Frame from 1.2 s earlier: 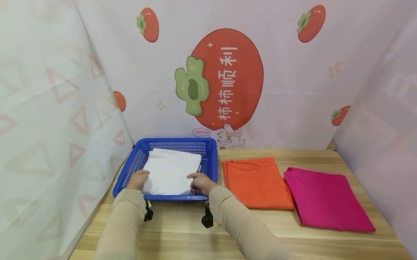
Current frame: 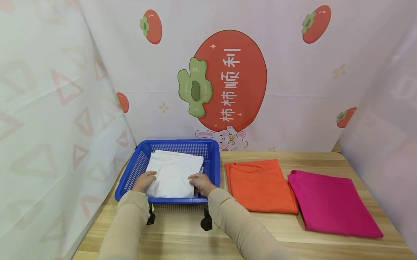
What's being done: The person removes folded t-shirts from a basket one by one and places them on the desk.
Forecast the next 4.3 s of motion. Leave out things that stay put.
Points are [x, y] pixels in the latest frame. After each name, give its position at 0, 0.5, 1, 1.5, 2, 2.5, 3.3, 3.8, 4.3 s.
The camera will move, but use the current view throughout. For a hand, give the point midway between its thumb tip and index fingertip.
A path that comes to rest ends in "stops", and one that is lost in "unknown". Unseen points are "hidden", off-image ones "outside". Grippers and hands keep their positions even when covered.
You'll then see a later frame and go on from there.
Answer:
right hand: [189, 182] [189, 183] [186, 184] [190, 183] [189, 180] [187, 179] [190, 179] [183, 180] [185, 174]

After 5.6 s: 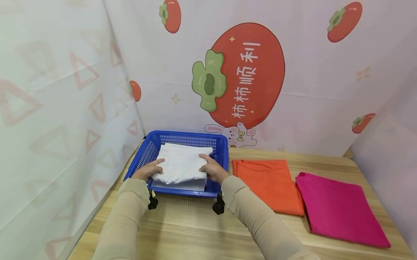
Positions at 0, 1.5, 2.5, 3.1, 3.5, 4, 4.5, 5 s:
plain white folded t-shirt: [183, 162] [204, 169] [248, 209] [259, 227] [260, 244] [258, 248] stops
left hand: [162, 167] [178, 171] [219, 211] [231, 230] [233, 238] [230, 245] [229, 248] [228, 249]
right hand: [199, 163] [228, 174] [277, 223] [289, 246] [288, 257] outside outside outside

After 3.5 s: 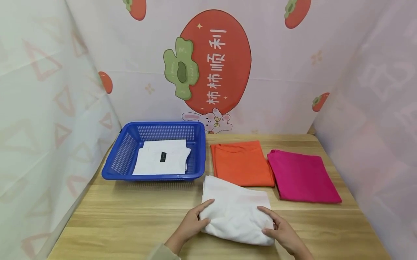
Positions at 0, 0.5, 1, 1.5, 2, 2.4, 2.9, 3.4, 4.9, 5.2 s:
left hand: [212, 211] [210, 218] [210, 221] [209, 222] [209, 223] [207, 223] [190, 200] [168, 169] [143, 164] [141, 165]
right hand: [260, 220] [260, 229] [261, 230] [263, 229] [264, 227] [265, 220] [256, 197] [210, 176] [177, 164] [178, 167]

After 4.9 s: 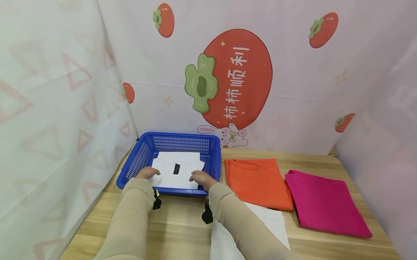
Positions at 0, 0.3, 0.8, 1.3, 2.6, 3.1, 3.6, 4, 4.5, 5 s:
white folded t-shirt with black label: [177, 170] [177, 170] [177, 170] [177, 170] [182, 161] [189, 165] [209, 178] [231, 194] [254, 214] hidden
right hand: [190, 177] [190, 180] [188, 178] [189, 179] [197, 164] [205, 166] [230, 182] [254, 201] [280, 223] unknown

